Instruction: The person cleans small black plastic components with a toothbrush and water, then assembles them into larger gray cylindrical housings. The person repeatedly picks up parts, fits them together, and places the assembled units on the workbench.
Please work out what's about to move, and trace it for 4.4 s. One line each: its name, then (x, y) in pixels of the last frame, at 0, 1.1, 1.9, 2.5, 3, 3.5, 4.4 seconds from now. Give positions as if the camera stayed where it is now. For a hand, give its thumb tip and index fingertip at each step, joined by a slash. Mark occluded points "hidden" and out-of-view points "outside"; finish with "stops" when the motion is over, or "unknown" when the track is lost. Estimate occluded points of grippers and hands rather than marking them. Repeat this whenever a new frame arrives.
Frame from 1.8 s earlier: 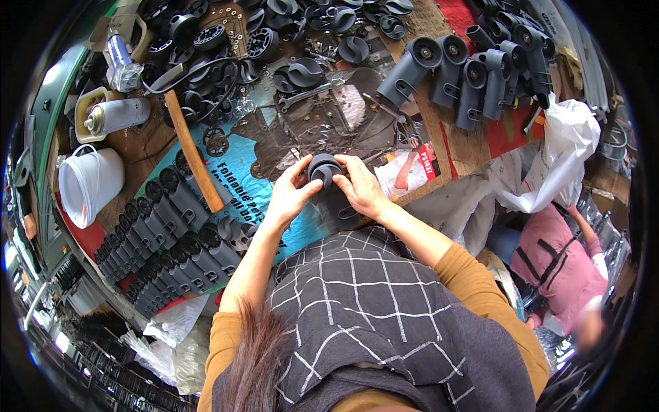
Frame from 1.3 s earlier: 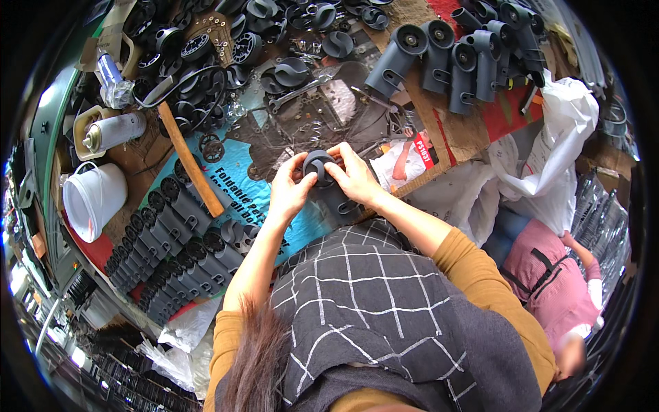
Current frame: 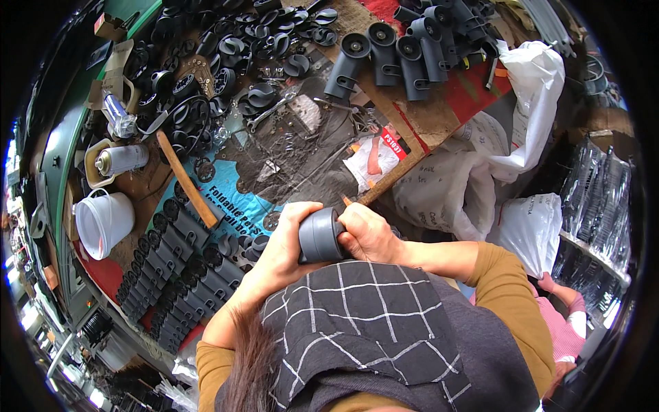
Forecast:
gray cylindrical housing: (324, 239) (320, 200) (367, 172) (401, 130) stops
gray cylindrical housing: (347, 66) (347, 66) (347, 66) (347, 66) (307, 160) (307, 184) (318, 188)
round dark cap with ridge: (336, 233) (315, 182) (368, 152) (392, 112) stops
round dark cap with ridge: (262, 95) (262, 95) (262, 95) (262, 95) (262, 95) (280, 149) (304, 171)
left hand: (328, 262)/(320, 205) (269, 173)/(299, 168) (337, 125)/(359, 137) (262, 152)/(259, 141) (304, 147)/(292, 138) (280, 155)/(273, 155) (303, 178)/(291, 163)
right hand: (335, 239)/(339, 226) (318, 216)/(334, 177) (364, 203)/(384, 159) (330, 84)/(364, 50) (307, 169)/(310, 129) (292, 150)/(299, 139) (313, 172)/(314, 161)

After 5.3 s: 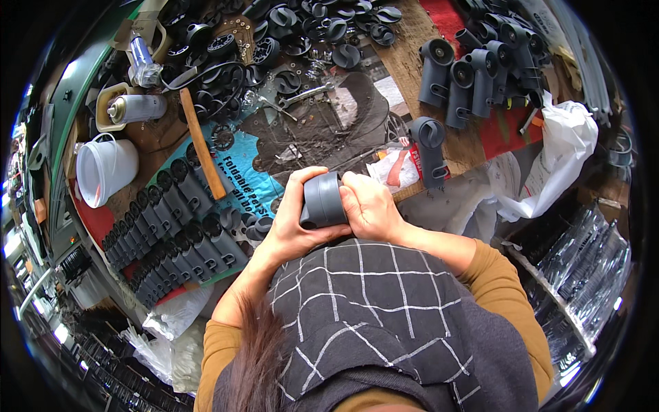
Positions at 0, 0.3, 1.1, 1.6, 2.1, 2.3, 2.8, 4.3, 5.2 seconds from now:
gray cylindrical housing: (430, 152) (430, 152) (430, 152) (430, 152) (430, 152) (430, 152) (442, 218) hidden hidden
gray cylindrical housing: (327, 204) (325, 184) (331, 187) (355, 222) (370, 207) (375, 214) (422, 198) hidden hidden
gray cylindrical housing: (483, 81) (483, 81) (483, 81) (483, 81) (483, 81) (483, 81) (483, 81) (330, 166) (333, 175)
round dark cap with ridge: (428, 132) (428, 132) (428, 132) (428, 132) (428, 132) (428, 132) (460, 197) hidden hidden
round dark cap with ridge: (338, 198) (323, 166) (327, 172) (358, 202) (375, 183) (374, 171) hidden hidden hidden
left hand: (347, 231)/(322, 169) (334, 201)/(299, 148) (279, 162)/(313, 157) (314, 160)/(349, 173) (367, 201)/(353, 162) (385, 200)/(361, 155) (422, 185)/(419, 149) (320, 144)/(313, 132) (273, 187)/(271, 177)
right hand: (336, 190)/(343, 192) (335, 199)/(344, 162) (330, 209)/(353, 174) (355, 215)/(373, 192) (356, 241)/(370, 199) (401, 187)/(405, 178) (443, 222)/(426, 201) (346, 115)/(356, 96) (351, 64)/(360, 60)

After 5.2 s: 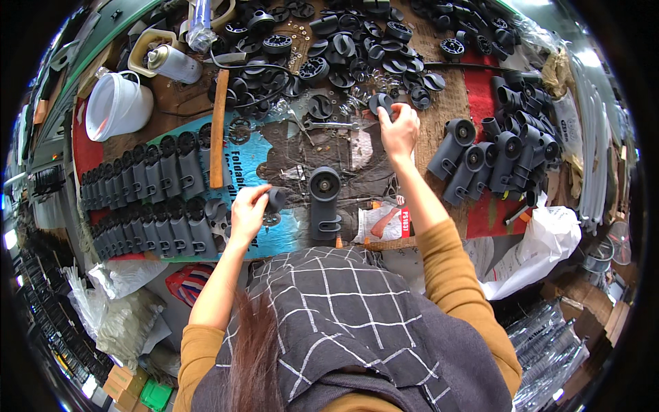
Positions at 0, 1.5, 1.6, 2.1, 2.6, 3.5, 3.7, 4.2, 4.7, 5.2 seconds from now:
round dark cap with ridge: (320, 106) (319, 196) (317, 197) (275, 209) (274, 214) (274, 214) hidden hidden hidden hidden
round dark cap with ridge: (275, 199) (257, 214) (257, 214) hidden hidden hidden hidden hidden hidden hidden
round dark cap with ridge: hidden hidden hidden hidden (342, 76) (299, 150) (270, 201) stops
round dark cap with ridge: hidden hidden hidden hidden hidden (347, 86) (351, 86) (335, 174) (325, 202) (325, 182)
left hand: (268, 196)/(269, 186) (314, 182)/(316, 176) (309, 184)/(310, 177) (270, 202)/(269, 198) (274, 191)/(270, 182) (292, 151)/(293, 140) (268, 197)/(267, 187) (327, 178)/(324, 162) (315, 200)/(313, 199) (320, 183)/(315, 164)
right hand: (382, 113)/(392, 112) (334, 191)/(336, 183) (328, 203)/(333, 197) (331, 94)/(341, 84) (353, 80)/(353, 72) (346, 97)/(357, 90) (349, 93)/(356, 85) (349, 172)/(345, 174) (333, 207)/(337, 208) (334, 187)/(343, 179)

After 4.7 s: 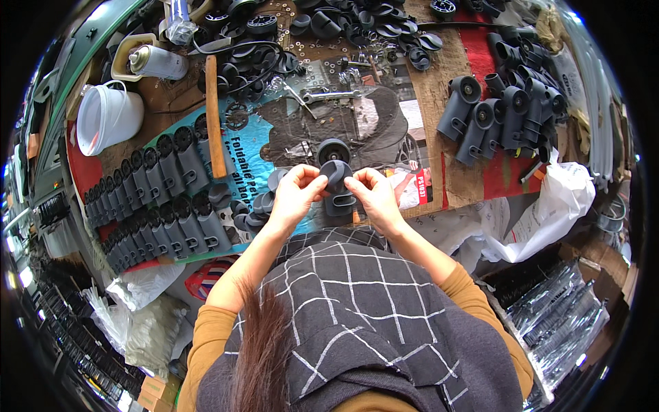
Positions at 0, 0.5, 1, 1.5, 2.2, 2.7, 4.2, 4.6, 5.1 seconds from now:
gray cylindrical housing: (337, 185) (337, 181) (340, 182) (336, 187) (348, 219) (361, 209) (424, 174) stops
gray cylindrical housing: (458, 107) (458, 107) (458, 107) (458, 107) (458, 107) (458, 107) (458, 107) (455, 93) (364, 170)
round dark cap with ridge: (336, 176) (333, 155) (332, 158) (332, 160) (368, 220) (375, 194) (429, 161) stops
left hand: (325, 176)/(323, 175) (328, 158)/(320, 139) (327, 166)/(323, 144) (327, 166)/(325, 145) (359, 253)/(361, 188) (369, 219)/(353, 168) (384, 146)/(383, 153) (374, 157)/(372, 152) (361, 153)/(350, 130)
right hand: (345, 180)/(349, 181) (343, 160)/(351, 151) (341, 161)/(346, 152) (339, 160)/(345, 154) (367, 213)/(369, 214) (347, 252)/(368, 195) (410, 185)/(440, 160) (432, 105)/(466, 90) (428, 52)/(438, 51)

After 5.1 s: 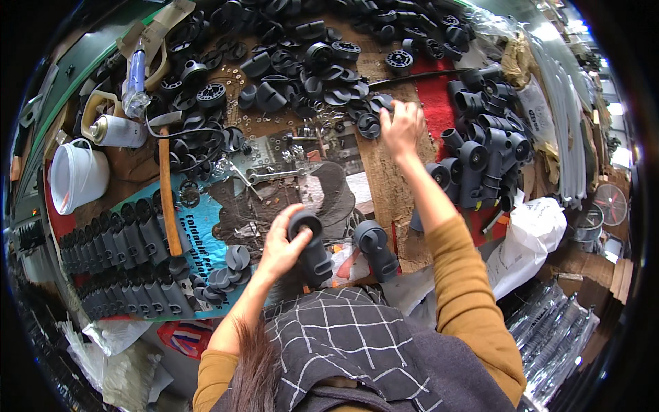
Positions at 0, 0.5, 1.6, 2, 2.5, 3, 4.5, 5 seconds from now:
gray cylindrical housing: (376, 250) (376, 250) (376, 250) (376, 250) (376, 250) (376, 250) (386, 266) (426, 321)
gray cylindrical housing: (311, 248) (311, 256) (310, 260) (312, 280) (316, 285) (309, 272) (334, 279) hidden
round dark cap with ridge: (370, 236) (370, 236) (370, 236) (370, 236) (370, 236) (370, 236) (391, 238) hidden
round dark cap with ridge: (381, 104) (318, 254) (305, 234) (318, 271) (326, 280) (308, 256) (344, 250) hidden
left hand: (308, 231)/(298, 206) (309, 255)/(305, 251) (306, 247)/(293, 214) (322, 302)/(308, 246) (328, 303)/(307, 254) (254, 262)/(292, 240) (352, 272)/(332, 233) (361, 265)/(364, 244)
right hand: (381, 114)/(392, 111) (327, 248)/(336, 245) (320, 229)/(314, 220) (315, 274)/(325, 268) (324, 273)/(328, 272) (310, 308)/(316, 262) (373, 278)/(369, 256) (417, 318)/(417, 314)

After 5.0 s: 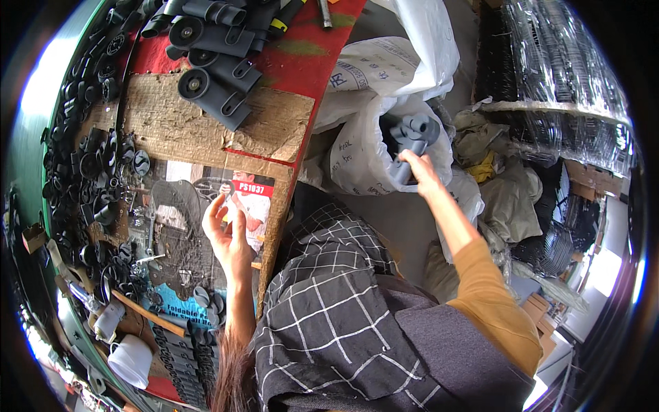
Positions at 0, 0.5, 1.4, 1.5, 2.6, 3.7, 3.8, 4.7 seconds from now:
gray cylindrical housing: (213, 98) (210, 94) (206, 238) (206, 238) (227, 228) (195, 265) (195, 260) (202, 250)
round dark cap with ridge: hidden hidden (165, 196) (168, 202) (213, 219) (194, 253) (193, 247) (188, 236)
left hand: (240, 212)/(221, 197) (232, 228)/(227, 222) (172, 229)/(170, 221) (170, 229)/(169, 220) (211, 228)/(197, 219) (221, 265)/(162, 253) (222, 261)/(160, 250) (160, 259)/(174, 234)
right hand: (399, 160)/(399, 155) (236, 116)/(242, 80) (169, 198)/(164, 193) (170, 202)/(166, 198) (218, 212)/(211, 200) (183, 249)/(198, 243) (181, 243)/(197, 239) (186, 242)/(194, 219)

